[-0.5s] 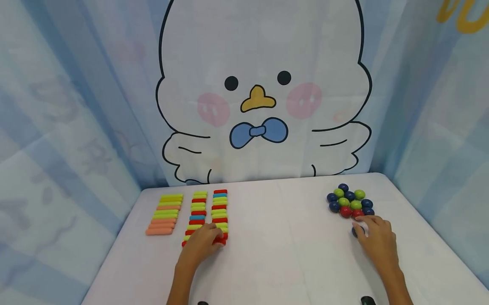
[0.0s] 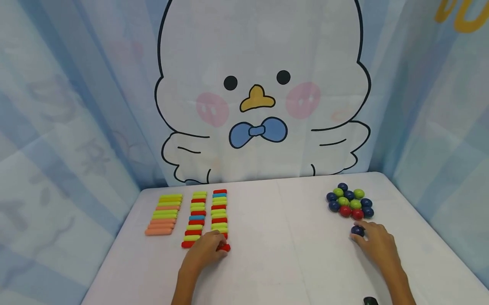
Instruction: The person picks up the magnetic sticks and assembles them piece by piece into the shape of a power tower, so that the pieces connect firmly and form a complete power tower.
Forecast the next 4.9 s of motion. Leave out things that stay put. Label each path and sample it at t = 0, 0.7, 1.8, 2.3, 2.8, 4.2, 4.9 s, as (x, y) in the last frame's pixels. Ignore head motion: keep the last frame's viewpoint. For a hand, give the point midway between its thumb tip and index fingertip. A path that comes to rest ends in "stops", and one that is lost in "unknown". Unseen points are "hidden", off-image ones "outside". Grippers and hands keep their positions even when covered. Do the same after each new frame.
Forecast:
dark blue magnetic ball: (358, 231) (295, 242) (269, 238) (267, 239) (265, 240) (261, 242) (255, 248)
short red magnetic stick: (224, 247) (260, 253) (273, 255) (274, 256) (273, 257) (275, 259) (269, 256)
short red magnetic stick: (225, 236) (225, 236) (221, 236) (226, 244) (255, 250) (253, 258) (250, 267)
left hand: (229, 251) (263, 256) (223, 236) (231, 247) (257, 254) (255, 246) (264, 250)
right hand: (353, 230) (292, 240) (268, 235) (265, 237) (265, 236) (261, 241) (323, 202)

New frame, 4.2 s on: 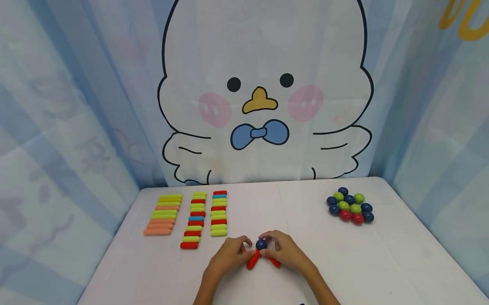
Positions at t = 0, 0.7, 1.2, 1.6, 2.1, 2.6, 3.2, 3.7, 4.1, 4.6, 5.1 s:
dark blue magnetic ball: (261, 245) (255, 251) (243, 246) (243, 244) (244, 244) (248, 251) (249, 255) (250, 258) (250, 256) stops
short red magnetic stick: (275, 262) (269, 258) (258, 242) (258, 239) (259, 238) (259, 243) (256, 242) (256, 242) (256, 241) stops
short red magnetic stick: (253, 261) (250, 270) (255, 262) (255, 259) (256, 259) (263, 263) (264, 262) (264, 264) (264, 261) (266, 255) (266, 257)
dark blue magnetic ball: (334, 210) (331, 210) (315, 219) (280, 229) (271, 231) (268, 233) (261, 232) (261, 233) (260, 232) (259, 229) (258, 229)
red magnetic ball: (345, 216) (345, 216) (345, 216) (345, 216) (345, 216) (345, 216) (342, 216) (340, 217) (312, 225) (283, 254) (281, 255)
left hand: (255, 249) (264, 252) (253, 244) (254, 242) (255, 242) (260, 249) (260, 260) (261, 263) (261, 261) (263, 257) (262, 257)
right hand: (261, 243) (323, 205) (312, 216) (279, 226) (270, 229) (270, 230) (330, 206) (337, 214) (309, 225) (280, 253) (277, 254)

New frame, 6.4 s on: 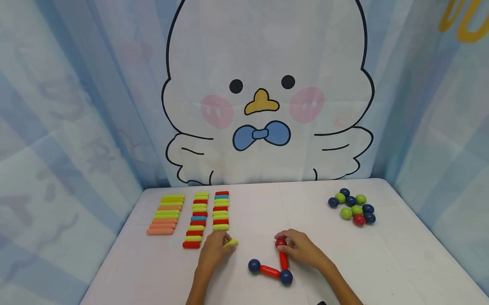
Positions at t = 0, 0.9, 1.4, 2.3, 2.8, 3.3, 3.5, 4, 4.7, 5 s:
dark blue magnetic ball: (286, 277) (287, 274) (287, 272) (289, 271) (287, 256) (287, 251) (284, 255) (280, 259) (285, 252) (288, 248)
short red magnetic stick: (270, 272) (271, 273) (271, 272) (272, 269) (273, 261) (273, 253) (270, 262) (267, 269) (270, 257) (273, 250)
short red magnetic stick: (284, 261) (282, 259) (279, 258) (282, 260) (278, 246) (276, 240) (272, 247) (266, 252) (273, 243) (278, 237)
dark blue magnetic ball: (254, 266) (254, 272) (255, 272) (256, 268) (257, 261) (257, 254) (255, 266) (255, 278) (256, 261) (259, 251)
red magnetic ball: (280, 243) (275, 241) (268, 241) (271, 242) (269, 234) (267, 229) (260, 237) (254, 246) (263, 234) (269, 226)
short yellow-green magnetic stick: (231, 243) (260, 254) (262, 256) (264, 254) (264, 247) (263, 242) (258, 251) (254, 261) (260, 246) (264, 238)
short red magnetic stick: (191, 245) (191, 245) (191, 245) (192, 248) (193, 249) (234, 238) (244, 232) (252, 236) (264, 224) (270, 218)
short yellow-green magnetic stick: (221, 227) (221, 227) (221, 227) (221, 227) (221, 227) (221, 227) (221, 227) (221, 227) (225, 227) (224, 238)
left hand: (236, 243) (264, 250) (267, 251) (204, 241) (197, 251) (238, 239) (248, 232) (256, 235) (228, 229) (228, 236)
right hand: (277, 242) (273, 238) (269, 238) (270, 240) (276, 249) (277, 247) (272, 254) (269, 260) (275, 250) (279, 244)

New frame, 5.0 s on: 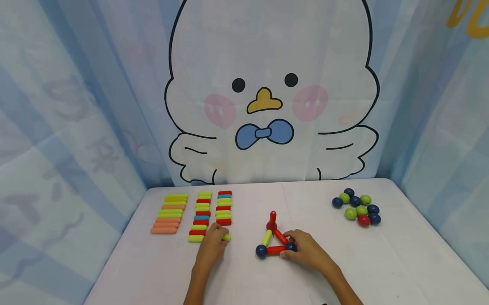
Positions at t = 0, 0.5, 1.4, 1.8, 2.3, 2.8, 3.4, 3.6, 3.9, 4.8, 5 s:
dark blue magnetic ball: (291, 248) (291, 246) (291, 246) (291, 246) (287, 252) (279, 255) (278, 256) (278, 257) stops
short red magnetic stick: (276, 250) (276, 247) (276, 247) (276, 247) (277, 241) (272, 242) stops
short red magnetic stick: (280, 237) (282, 235) (281, 235) (281, 235) (291, 236) (286, 243) stops
dark blue magnetic ball: (261, 251) (262, 247) (261, 249) (260, 247) (266, 231) (265, 230) (265, 230) (265, 230) (265, 230) (264, 232) (263, 234)
red magnetic ball: (271, 226) (273, 224) (273, 224) (273, 224) (292, 226) (293, 233) stops
short yellow-green magnetic stick: (267, 238) (268, 235) (268, 234) (268, 233) (280, 228) (280, 231) stops
short red magnetic stick: (273, 218) (275, 215) (274, 215) (275, 215) (295, 218) (296, 224) stops
short yellow-green magnetic stick: (226, 237) (249, 233) (261, 237) (261, 238) (268, 222) (267, 221) (267, 221) (267, 221) (266, 222) stops
short yellow-green magnetic stick: (196, 239) (196, 239) (196, 239) (196, 239) (198, 239) (202, 243) (261, 240) (273, 243) (279, 250) (281, 248) (279, 252)
left hand: (231, 236) (254, 232) (265, 235) (258, 231) (199, 236) (206, 245) (263, 240) (275, 242) (281, 248) (281, 255) (281, 256)
right hand: (282, 244) (283, 241) (283, 241) (283, 240) (291, 229) (294, 232) (293, 231) (293, 231) (294, 231) (299, 223) (318, 206)

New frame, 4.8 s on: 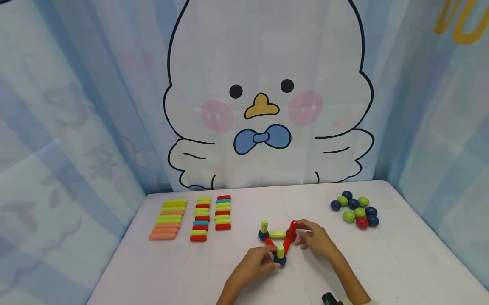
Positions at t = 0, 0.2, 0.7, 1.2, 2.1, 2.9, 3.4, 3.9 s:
dark blue magnetic ball: (280, 261) (279, 264) (277, 263) (276, 264) (276, 264) (283, 266) (284, 266) (289, 253)
short red magnetic stick: (269, 243) (268, 243) (264, 244) (266, 250) (267, 249) (271, 254) (272, 254) (275, 251)
dark blue magnetic ball: (264, 236) (262, 237) (258, 239) (259, 238) (258, 238) (259, 243) (260, 244) (260, 248)
red magnetic ball: (290, 236) (291, 239) (286, 236) (286, 237) (286, 236) (286, 237) (286, 236) (275, 227)
short red magnetic stick: (293, 227) (294, 230) (288, 228) (288, 228) (287, 228) (288, 229) (288, 229) (276, 220)
short yellow-green magnetic stick: (264, 226) (264, 228) (259, 230) (259, 229) (259, 230) (260, 235) (261, 236) (260, 239)
short yellow-green magnetic stick: (280, 252) (279, 255) (277, 255) (277, 255) (277, 255) (284, 257) (285, 257) (290, 244)
dark blue magnetic ball: (335, 206) (335, 206) (331, 206) (312, 209) (290, 219) (290, 220) (290, 219) (277, 209)
green magnetic ball: (348, 217) (348, 217) (348, 217) (348, 217) (348, 217) (351, 215) (340, 220) (321, 216)
left hand: (280, 258) (280, 260) (278, 260) (258, 240) (261, 238) (262, 240) (263, 241) (265, 244)
right hand: (298, 226) (316, 209) (330, 205) (311, 206) (290, 220) (347, 208) (337, 216) (319, 213)

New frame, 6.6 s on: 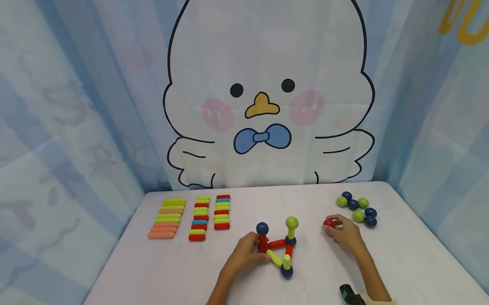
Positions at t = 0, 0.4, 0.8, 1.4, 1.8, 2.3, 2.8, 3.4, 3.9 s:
dark blue magnetic ball: (290, 241) (282, 234) (268, 226) stops
short red magnetic stick: (289, 251) (285, 244) (277, 237) stops
short red magnetic stick: (277, 244) (271, 241) (263, 237) stops
dark blue magnetic ball: (287, 271) (289, 263) (286, 250) (286, 249) (285, 250) stops
short yellow-green magnetic stick: (274, 258) (274, 256) (272, 249) stops
short yellow-green magnetic stick: (287, 263) (290, 254) (286, 241) (287, 241) (286, 242) (286, 242) (286, 242) (286, 243) (286, 246)
short yellow-green magnetic stick: (291, 233) (282, 226) (268, 219) stops
green magnetic ball: (292, 223) (282, 216) (267, 209) stops
red magnetic ball: (329, 225) (314, 220) (293, 224) (288, 231) (287, 232) (287, 232) (287, 232) (287, 232) (287, 236)
left hand: (268, 247) (266, 249) (263, 247) (262, 247) (256, 245) (196, 232) (203, 240) (204, 241) (178, 235)
right hand: (327, 222) (310, 217) (294, 222) (288, 230) (293, 221) (290, 227) (276, 223) (270, 223) (269, 223)

